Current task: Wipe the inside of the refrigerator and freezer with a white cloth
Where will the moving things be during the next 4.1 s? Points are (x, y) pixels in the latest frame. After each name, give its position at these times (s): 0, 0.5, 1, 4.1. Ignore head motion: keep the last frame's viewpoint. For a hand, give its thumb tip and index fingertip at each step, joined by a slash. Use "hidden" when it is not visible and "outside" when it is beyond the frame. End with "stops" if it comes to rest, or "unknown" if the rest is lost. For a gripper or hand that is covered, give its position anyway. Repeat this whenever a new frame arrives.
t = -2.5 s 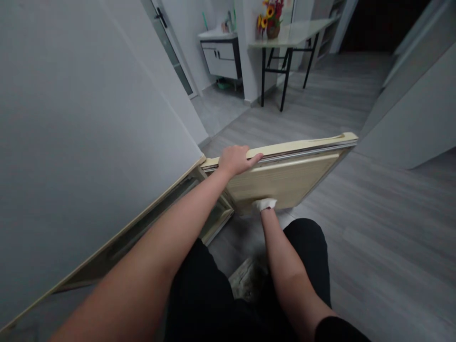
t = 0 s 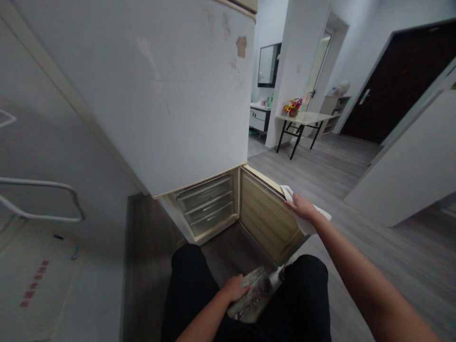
white cloth: (305, 214) (277, 223) (272, 221) (225, 232)
freezer door with cream lining: (271, 217) (258, 218) (256, 220) (216, 215)
small gray patterned stool: (252, 295) (262, 297) (268, 296) (225, 290)
left hand: (251, 290)/(246, 283) (257, 294)/(249, 284) (261, 299)/(250, 288) (199, 249)/(191, 245)
right hand: (286, 202)/(291, 202) (265, 216)/(272, 208) (263, 214)/(270, 206) (234, 227)/(232, 230)

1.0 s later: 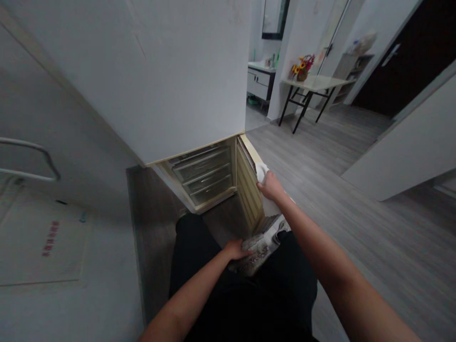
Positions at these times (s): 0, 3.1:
white cloth: (266, 190) (220, 199)
freezer door with cream lining: (251, 188) (212, 184)
small gray patterned stool: (258, 251) (220, 245)
left hand: (253, 254)/(244, 246) (197, 214)/(189, 211)
right hand: (258, 183)/(265, 176) (229, 194)/(228, 198)

